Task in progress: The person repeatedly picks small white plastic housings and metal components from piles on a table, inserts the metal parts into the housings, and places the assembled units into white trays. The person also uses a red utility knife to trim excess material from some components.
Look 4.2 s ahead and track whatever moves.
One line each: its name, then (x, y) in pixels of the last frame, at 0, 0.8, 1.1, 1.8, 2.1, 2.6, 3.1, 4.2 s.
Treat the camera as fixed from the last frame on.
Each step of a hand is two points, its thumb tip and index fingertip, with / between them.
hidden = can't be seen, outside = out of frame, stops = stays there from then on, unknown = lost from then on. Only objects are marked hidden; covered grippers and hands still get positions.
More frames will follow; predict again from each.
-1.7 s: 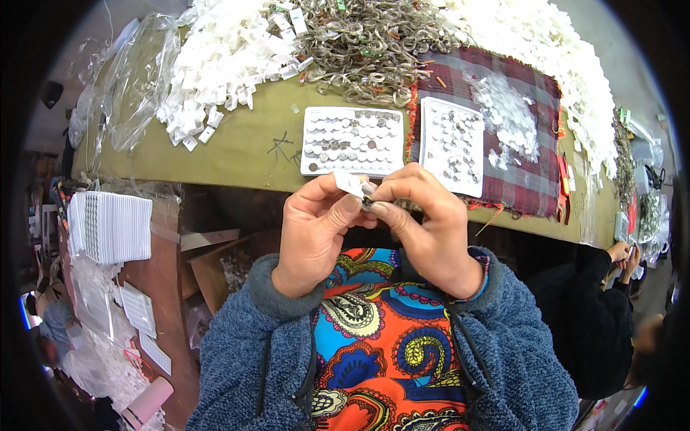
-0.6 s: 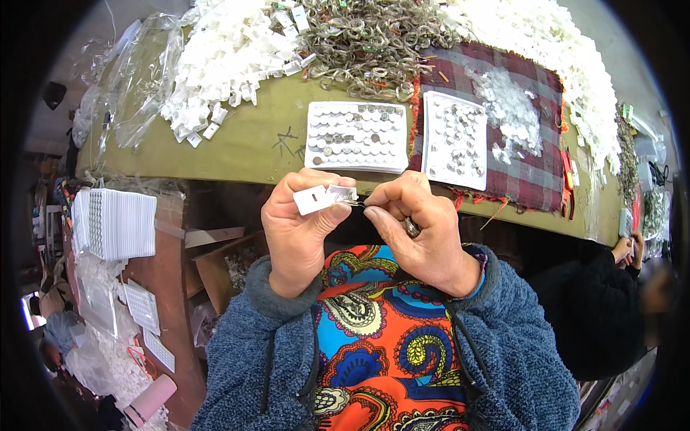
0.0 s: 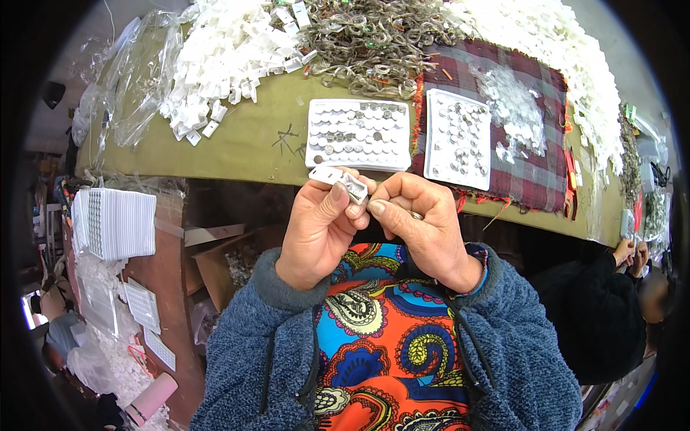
white hinged plastic housing: (341, 182) (403, 194) (424, 199) (426, 197) (426, 196) (427, 197) (424, 187) (421, 179)
coiled wire with small circuit board: (414, 214) hidden hidden (439, 231) (436, 230) (437, 228) (439, 226) (437, 209)
left hand: (331, 183)/(358, 177) (399, 213)/(406, 196) (416, 218)/(423, 201) (418, 204)/(429, 196) (418, 204)/(427, 198) (420, 205)/(430, 197) (413, 194)/(426, 188) (409, 193)/(421, 178)
right hand: (374, 203)/(371, 209) (415, 218)/(424, 213) (437, 208)/(444, 204) (457, 170)/(458, 154) (479, 146)/(478, 134) (454, 146)/(451, 135) (451, 141)/(443, 126) (442, 188)/(439, 169)

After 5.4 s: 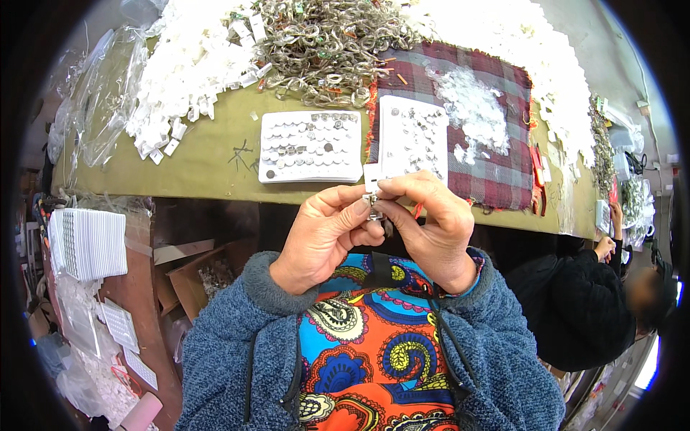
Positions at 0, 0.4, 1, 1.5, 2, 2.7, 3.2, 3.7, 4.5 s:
white hinged plastic housing: (372, 190) (370, 185) (369, 178) (362, 191) (366, 197) (366, 184) (363, 196) (360, 197) (373, 220)
coiled wire with small circuit board: (388, 226) (388, 224) (387, 221) (385, 221) (383, 221) (387, 213) hidden hidden (382, 242)
silver button battery: (372, 199) hidden hidden hidden (365, 213) (368, 201) (369, 217) (364, 220) hidden
silver button battery: hidden hidden hidden hidden (395, 113) (375, 160) (358, 202) (361, 206) hidden
left hand: (358, 202)/(375, 189) (357, 200)/(375, 191) (354, 191)/(373, 183) (348, 186)/(363, 183) (363, 203)/(367, 202) (351, 193)/(367, 186) (352, 205)/(364, 196) (355, 210)/(363, 202) (358, 217)/(374, 216)
right hand: (383, 205)/(381, 187) (380, 212)/(382, 205) (378, 196)/(381, 189) (381, 211)/(371, 191) (406, 119)/(403, 112) (389, 168)/(383, 159) (371, 204)/(365, 191) (394, 197)/(387, 172) (374, 221)/(370, 206)

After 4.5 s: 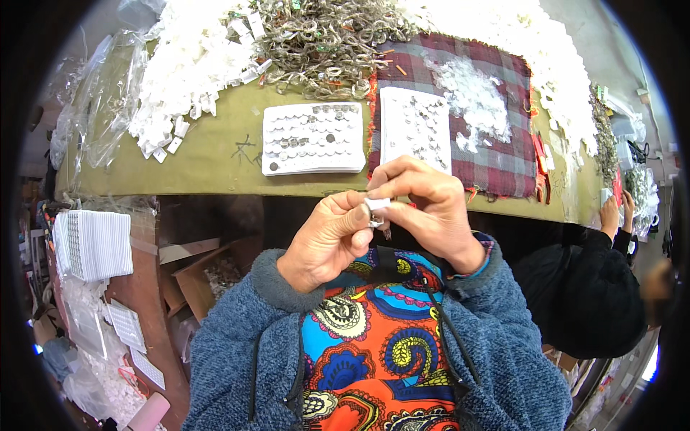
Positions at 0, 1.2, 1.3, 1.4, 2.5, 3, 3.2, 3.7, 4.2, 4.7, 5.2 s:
white hinged plastic housing: (376, 208) (407, 223) (407, 224) (403, 224) (393, 214) (390, 217) (391, 215) (381, 211) (316, 214) (332, 193) (319, 201)
coiled wire with small circuit board: (386, 231) hidden hidden hidden hidden hidden hidden hidden (352, 203) hidden hidden
small clear plastic tab: hidden (462, 150) (463, 150) (465, 161) (401, 199) (392, 206) hidden hidden hidden hidden hidden
coiled wire with small circuit board: hidden hidden hidden hidden hidden hidden hidden hidden (365, 66) (393, 40) (357, 225)
left hand: (362, 205)/(378, 205) (403, 207)/(409, 212) (402, 207)/(408, 212) (398, 206)/(404, 212) (378, 209)/(394, 197) (377, 212)/(393, 202) (386, 214)/(395, 204) (373, 205)/(385, 198) (312, 183)/(328, 210) (331, 164)/(363, 163) (332, 191)/(353, 195)
right hand: (378, 210)/(373, 194) (465, 155)/(468, 151) (466, 158)/(469, 153) (469, 166)/(472, 159) (416, 219)/(407, 197) (412, 225)/(398, 200) (409, 224)/(398, 203) (394, 208)/(392, 203) (367, 60)/(370, 56) (400, 36)/(398, 37) (376, 218)/(374, 206)

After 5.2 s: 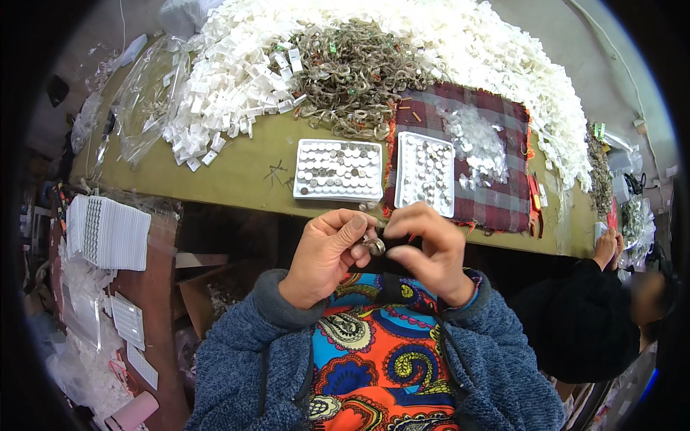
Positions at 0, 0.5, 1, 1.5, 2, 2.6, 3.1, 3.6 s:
white hinged plastic housing: (343, 223) (330, 229) (320, 234) (327, 235) (333, 237) hidden hidden hidden
coiled wire with small circuit board: (374, 247) (349, 214) (367, 228) (368, 231) (367, 239) (376, 243) (385, 255) (384, 254)
white hinged plastic housing: hidden hidden hidden hidden hidden hidden (276, 123) (262, 124)
left hand: (356, 216)/(372, 221) (375, 261)/(380, 247) (357, 239)/(354, 228) (362, 238)/(359, 227) (361, 247)/(366, 234) (293, 135)/(291, 130) (263, 129)/(262, 129) (269, 133)/(264, 117)
right hand: (390, 242)/(390, 231) (383, 225)/(363, 234) (379, 231)/(374, 219) (375, 226)/(370, 228) (378, 239)/(376, 237) (380, 246)/(379, 242) (391, 260)/(389, 255) (389, 256)/(385, 253)

